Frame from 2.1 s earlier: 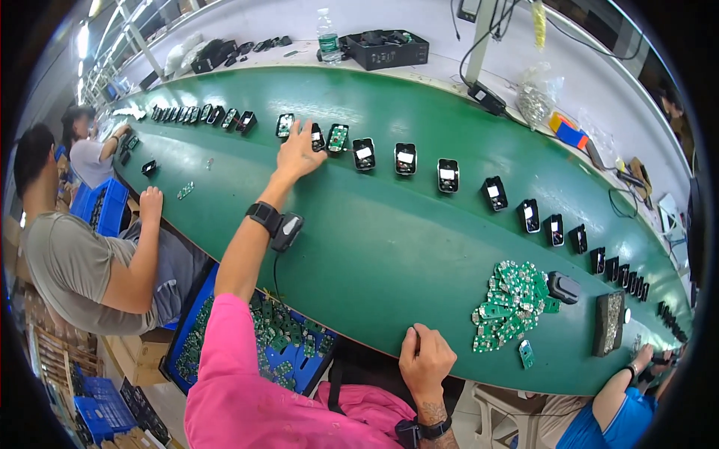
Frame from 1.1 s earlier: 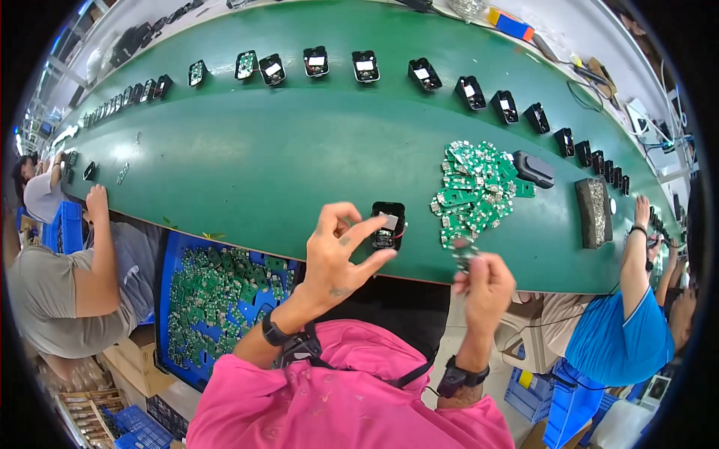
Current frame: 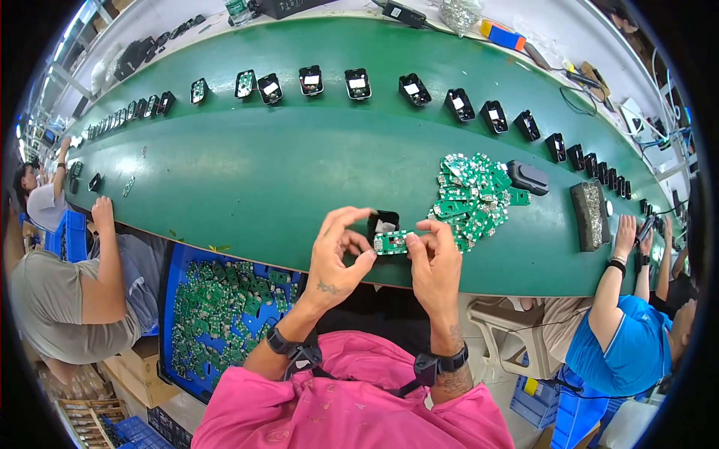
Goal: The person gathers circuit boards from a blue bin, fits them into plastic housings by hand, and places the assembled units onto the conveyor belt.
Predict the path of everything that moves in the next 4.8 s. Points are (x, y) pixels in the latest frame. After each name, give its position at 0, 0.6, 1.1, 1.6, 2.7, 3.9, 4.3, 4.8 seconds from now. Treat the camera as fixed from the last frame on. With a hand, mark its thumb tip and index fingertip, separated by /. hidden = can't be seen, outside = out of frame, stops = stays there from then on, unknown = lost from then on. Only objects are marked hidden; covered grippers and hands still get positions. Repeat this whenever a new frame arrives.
black plastic housing: (384, 228) (386, 242) (389, 241) (392, 248) (395, 258) (398, 254) (400, 256) (408, 261)
green circuit board: (392, 242) (384, 237) (381, 248) (394, 260) (395, 271) (402, 272) stops
left hand: (374, 254)/(373, 219) (381, 243)/(381, 207) (386, 253)/(385, 212) (390, 268)/(388, 230) (386, 283)/(393, 238) (381, 283)/(398, 243) (379, 285)/(411, 248) (396, 288)/(397, 235)
right hand: (411, 236)/(417, 224) (401, 237)/(407, 228) (405, 245)/(412, 236) (405, 254)/(407, 259) (404, 277)/(405, 278) (410, 283)/(412, 283) (414, 280)/(414, 280) (425, 264)/(427, 269)

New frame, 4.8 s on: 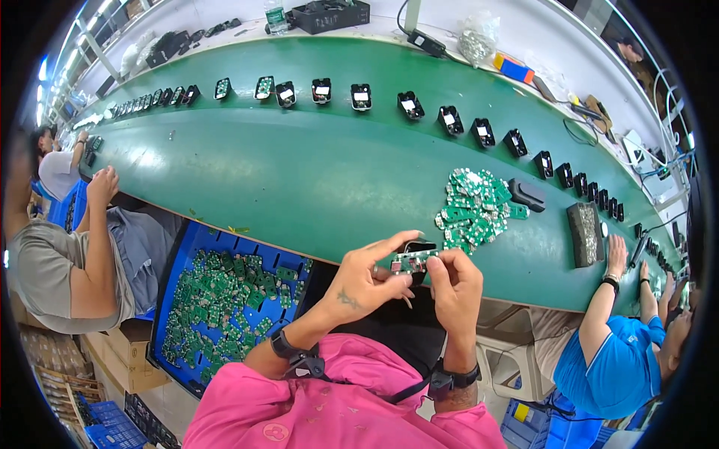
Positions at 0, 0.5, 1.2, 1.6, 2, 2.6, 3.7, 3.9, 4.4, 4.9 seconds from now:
black plastic housing: (418, 256) (412, 259) (417, 266) (417, 272) (419, 266) (417, 259) (231, 95) (231, 93) stops
green circuit board: (413, 262) (406, 270) (421, 280) (418, 276) (418, 268) (417, 260) (231, 96) (231, 92) stops
black plastic housing: (285, 94) (285, 94) (285, 94) (285, 94) (285, 94) (285, 94) (285, 94) (285, 94) (261, 98) (389, 225)
left hand: (405, 279)/(409, 233) (409, 279)/(412, 235) (407, 279)/(428, 239) (399, 277)/(416, 241) (402, 275)/(411, 241) (403, 260)/(410, 234) (227, 97)/(228, 104) (228, 90)/(229, 97) (265, 112)/(256, 87) (379, 254)/(390, 206)
right hand: (432, 261)/(433, 267) (424, 272)/(420, 278) (442, 271)/(439, 280) (431, 271)/(430, 276) (427, 264)/(430, 268) (424, 256)/(426, 235) (377, 237)/(385, 226) (373, 244)/(379, 236) (368, 244)/(373, 238) (469, 247)/(475, 256)

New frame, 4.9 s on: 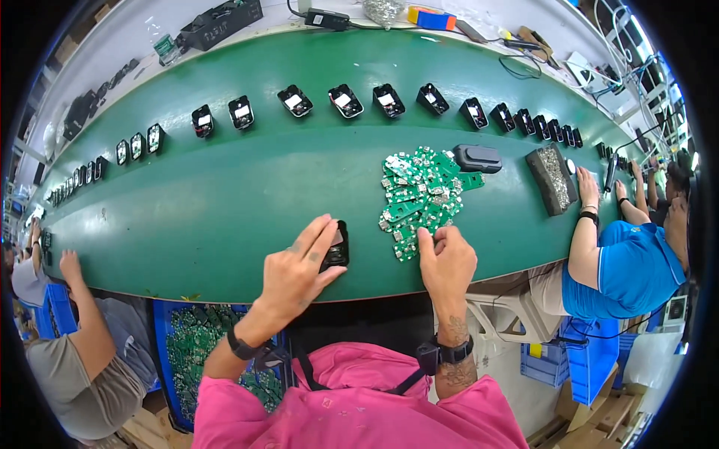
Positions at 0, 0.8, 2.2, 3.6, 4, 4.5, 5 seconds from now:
black plastic housing: (335, 245) (344, 231) (349, 239) (344, 252) (348, 252) (358, 258) (359, 257)
green circuit board: hidden (334, 246) (343, 240) (357, 261) (358, 265) (365, 271) (367, 271)
left hand: (337, 272)/(331, 223) (330, 257)/(329, 249) (345, 251)/(341, 216) (344, 275)/(345, 237) (348, 278)/(348, 234) (355, 284)/(363, 237) (356, 284)/(366, 236)
right hand: (430, 233)/(440, 241) (351, 238)/(352, 245) (355, 240)/(360, 229) (365, 272)/(364, 269) (370, 273)/(370, 270) (377, 274)/(378, 273) (379, 280)/(380, 276)

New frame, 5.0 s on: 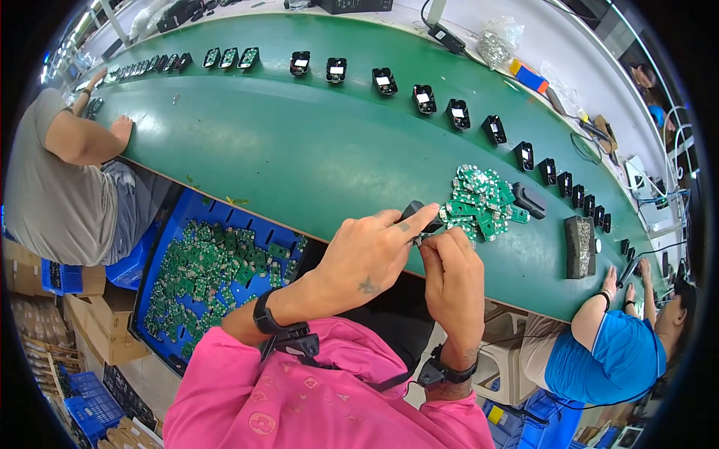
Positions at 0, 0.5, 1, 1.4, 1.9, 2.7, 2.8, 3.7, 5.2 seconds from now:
black plastic housing: (421, 219) (417, 222) (419, 226) (420, 235) (422, 252) (421, 255) (420, 255) (421, 249) (329, 146)
green circuit board: (420, 237) (420, 241) (421, 242) (413, 246) (433, 254) (417, 257) (416, 258) (414, 248) (330, 148)
left hand: (404, 246)/(433, 205) (402, 250)/(432, 210) (402, 250)/(432, 211) (406, 263)/(417, 211) (418, 263)/(439, 219) (399, 257)/(422, 226) (398, 257)/(421, 226) (402, 242)/(410, 222) (323, 148)/(334, 138)
right hand: (426, 249)/(428, 247) (423, 250)/(429, 252) (422, 250)/(426, 250) (427, 247)/(431, 252) (443, 251)/(436, 264) (426, 254)/(429, 265) (424, 254)/(428, 264) (424, 244)/(426, 234) (379, 214)/(390, 199)

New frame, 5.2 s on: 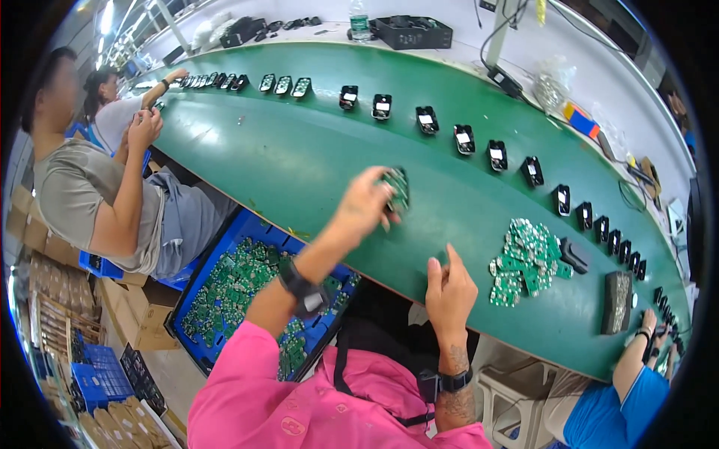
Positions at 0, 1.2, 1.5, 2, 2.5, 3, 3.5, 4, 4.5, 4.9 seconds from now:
black plastic housing: (394, 191) (312, 86) stops
green circuit board: (394, 191) (324, 100) (311, 85) stops
black plastic housing: (348, 98) (325, 93) (369, 135) (443, 237) (443, 237) (443, 237) (443, 237) (456, 242) (457, 254) (461, 262)
green circuit board: hidden hidden hidden hidden (439, 247) (428, 260) (440, 249) (443, 253) (441, 267) (443, 273)
left hand: (388, 191)/(398, 181) (328, 110)/(331, 86) (359, 158)/(351, 122) (410, 266)/(403, 216) (398, 264)/(405, 255) (395, 270)/(400, 260) (421, 256)/(422, 218) (437, 258)/(445, 228) (444, 274)/(451, 239) (445, 279)/(452, 244)
right hand: (435, 261)/(447, 246) (415, 268)/(421, 264) (454, 284)/(459, 280) (509, 242)/(523, 233) (450, 271)/(460, 248) (441, 278)/(446, 254) (450, 268)/(454, 245) (449, 266)/(456, 247) (448, 270)/(456, 262) (450, 274)/(456, 269)

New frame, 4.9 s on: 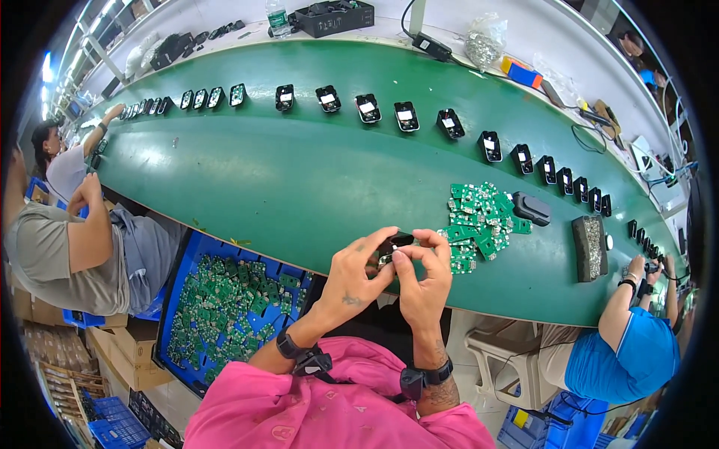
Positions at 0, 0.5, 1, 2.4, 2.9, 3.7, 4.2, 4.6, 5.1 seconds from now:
black plastic housing: (395, 246) (384, 254) (388, 266) (398, 267) (404, 270) (406, 273) (425, 281) (436, 295) (435, 296)
green circuit board: (389, 257) (388, 266) (390, 277) (402, 274) (413, 275) (403, 280) (425, 283) (427, 294) (427, 289)
left hand: (392, 262)/(392, 226) (385, 269)/(384, 231) (387, 287)/(387, 242) (387, 284)/(404, 244) (392, 289)/(416, 249) (401, 298)/(402, 244) (412, 294)/(418, 248) (415, 290)/(431, 252) (411, 297)/(426, 259)
right hand: (396, 257)/(401, 251) (403, 270)/(405, 269) (403, 274)/(400, 271) (414, 286)/(412, 282) (414, 284)/(416, 285) (424, 277)/(425, 280) (433, 287)/(429, 293) (430, 294)/(434, 303) (435, 283)/(436, 294)

